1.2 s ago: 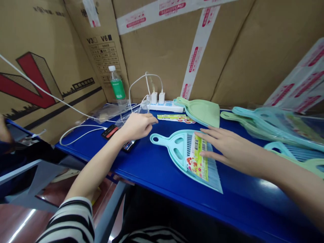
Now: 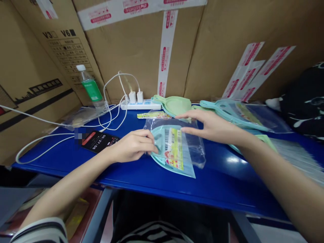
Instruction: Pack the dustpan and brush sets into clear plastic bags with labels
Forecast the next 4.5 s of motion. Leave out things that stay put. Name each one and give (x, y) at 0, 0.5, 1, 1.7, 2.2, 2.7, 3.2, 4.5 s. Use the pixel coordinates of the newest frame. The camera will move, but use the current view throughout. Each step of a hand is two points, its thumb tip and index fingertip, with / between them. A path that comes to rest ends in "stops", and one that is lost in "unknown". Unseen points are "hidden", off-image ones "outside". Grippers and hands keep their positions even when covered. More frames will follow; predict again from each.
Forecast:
light blue dustpan and brush set: (170, 147) (170, 147) (167, 142) (181, 133) (180, 136) (179, 135) (179, 135) (174, 135)
clear plastic bag: (175, 140) (141, 122) (141, 124) (140, 130) (145, 129) (140, 139) (144, 139) (148, 140)
yellow-green paper label: (175, 148) (175, 148) (176, 136) (194, 128) (196, 134) (195, 132) (198, 133) (193, 132)
left hand: (149, 145)/(158, 157) (146, 147)/(151, 151) (140, 138)/(150, 136) (151, 146)/(152, 144) (155, 146)/(157, 148) (127, 124)/(126, 125) (125, 126)/(132, 124) (145, 134)/(139, 129)
right hand: (180, 129)/(173, 119) (175, 134)/(172, 126) (156, 165)/(160, 160) (176, 144)/(183, 150) (171, 150)/(174, 153) (169, 149)/(180, 155) (171, 147)/(177, 152) (165, 151)/(175, 157)

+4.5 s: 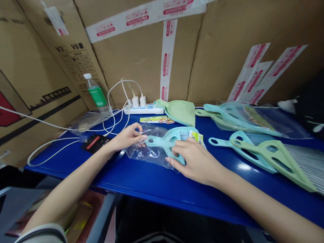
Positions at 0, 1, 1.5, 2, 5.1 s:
light blue dustpan and brush set: (177, 140) (173, 141) (176, 141) (177, 143) (186, 154)
clear plastic bag: (150, 146) (144, 143) (146, 143) (146, 145) (149, 149)
yellow-green paper label: (195, 138) (181, 138) (184, 136) (181, 146) (180, 154)
left hand: (147, 139)/(141, 134) (140, 136)/(135, 132) (144, 140)/(139, 135) (143, 140)/(139, 135) (147, 142)/(139, 136)
right hand: (167, 157)/(178, 164) (187, 126)/(173, 125) (193, 121)/(169, 126) (197, 122)/(168, 126) unknown

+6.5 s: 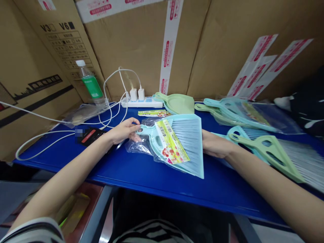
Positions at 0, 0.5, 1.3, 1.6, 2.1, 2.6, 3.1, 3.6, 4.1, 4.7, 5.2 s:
light blue dustpan and brush set: (173, 140) (175, 135) (173, 135) (175, 139) (174, 141) (175, 143) (172, 134) (166, 136) (165, 139) (158, 140) (157, 146)
clear plastic bag: (150, 142) (152, 140) (153, 140) (155, 144) (157, 143) (157, 145) (157, 140) (162, 140) (168, 143) (167, 145) (166, 152)
yellow-green paper label: (171, 142) (174, 137) (173, 137) (175, 142) (175, 144) (176, 146) (172, 136) (167, 138) (166, 140) (159, 141) (158, 146)
left hand: (143, 127)/(139, 125) (141, 128)/(138, 126) (141, 128)/(136, 125) (144, 131)/(138, 128) (142, 132)/(139, 129) (142, 133)/(138, 130) (139, 126)/(137, 124) (136, 128)/(136, 127) (135, 127)/(135, 131) (131, 125)/(132, 130) (129, 126)/(132, 132)
right hand: (180, 148)/(170, 131) (178, 135)/(173, 122) (180, 142)/(172, 127) (179, 133)/(180, 132) (178, 135)/(177, 125) (179, 126)/(177, 123) (180, 140)/(172, 130) (179, 144)/(174, 126) (185, 137)/(180, 125) (186, 143)/(182, 120) (186, 147)/(177, 139)

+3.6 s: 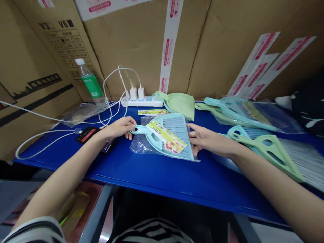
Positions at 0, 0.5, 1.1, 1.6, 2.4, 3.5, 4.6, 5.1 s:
light blue dustpan and brush set: (166, 136) (165, 138) (158, 139) (157, 145) stops
clear plastic bag: (162, 140) (168, 142) (167, 144) (166, 152) stops
yellow-green paper label: (167, 137) (166, 139) (159, 141) (158, 145) (159, 146) (159, 146) (164, 142) (165, 144)
left hand: (136, 127)/(136, 127) (135, 126)/(135, 131) (130, 124)/(132, 130) (129, 125)/(132, 132) stops
right hand: (179, 143)/(174, 125) (185, 136)/(180, 124) (186, 142)/(182, 119) (186, 146)/(177, 138) (177, 139)/(177, 141) (175, 144)/(162, 145) (173, 146)/(163, 139) (173, 145)/(165, 141)

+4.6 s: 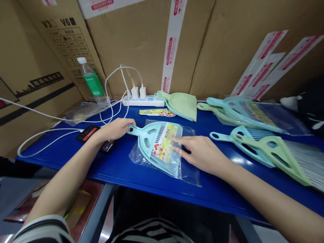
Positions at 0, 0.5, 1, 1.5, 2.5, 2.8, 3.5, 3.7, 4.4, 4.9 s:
clear plastic bag: (167, 151) (167, 151) (167, 151) (167, 151) (163, 153) (161, 154) (165, 160) (165, 159) (167, 160) (168, 160)
yellow-green paper label: (165, 142) (167, 144) (168, 147) (167, 147) (162, 148) (160, 148) (162, 151) (162, 151) (162, 152) (164, 153)
left hand: (130, 125)/(132, 132) (131, 125)/(133, 132) (131, 125)/(133, 132) (129, 125)/(133, 132) (133, 133)/(141, 128) (129, 128)/(141, 122) (143, 135)/(137, 136) (143, 135)/(138, 135) (144, 129)/(137, 134) (146, 136)/(134, 141)
right hand: (174, 146)/(165, 139) (175, 145)/(167, 141) (180, 142)/(171, 136) (183, 138)/(176, 136) (185, 134)/(182, 130) (186, 134)/(176, 130) (196, 152)/(194, 151) (186, 134)/(190, 137) (189, 154)/(194, 155) (183, 136)/(184, 136)

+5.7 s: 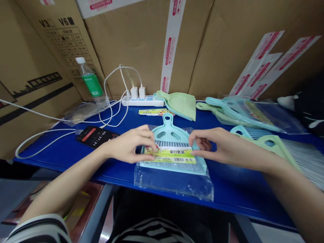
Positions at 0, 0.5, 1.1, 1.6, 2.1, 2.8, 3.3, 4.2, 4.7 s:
light blue dustpan and brush set: (170, 148) (169, 147) (169, 147) (170, 147) (172, 146) (174, 142) (170, 140) stops
clear plastic bag: (173, 162) (172, 161) (172, 161) (173, 161) (175, 150) (175, 146) (172, 144) stops
yellow-green paper label: (170, 155) (171, 155) (171, 155) (171, 155) (172, 151) (172, 148) (170, 148) stops
left hand: (155, 160)/(154, 157) (156, 171)/(162, 166) (156, 183)/(159, 177) (145, 183)/(150, 186) (146, 155)/(147, 158) (156, 152)/(153, 155) (156, 148)/(150, 153) (149, 148)/(150, 150) (151, 147)/(166, 150)
right hand: (188, 153)/(192, 151) (183, 168)/(186, 165) (185, 172)/(183, 166) (194, 173)/(196, 172) (182, 156)/(200, 164) (190, 159)/(198, 165) (184, 151)/(181, 153) (184, 151)/(170, 145) (189, 149)/(172, 150)

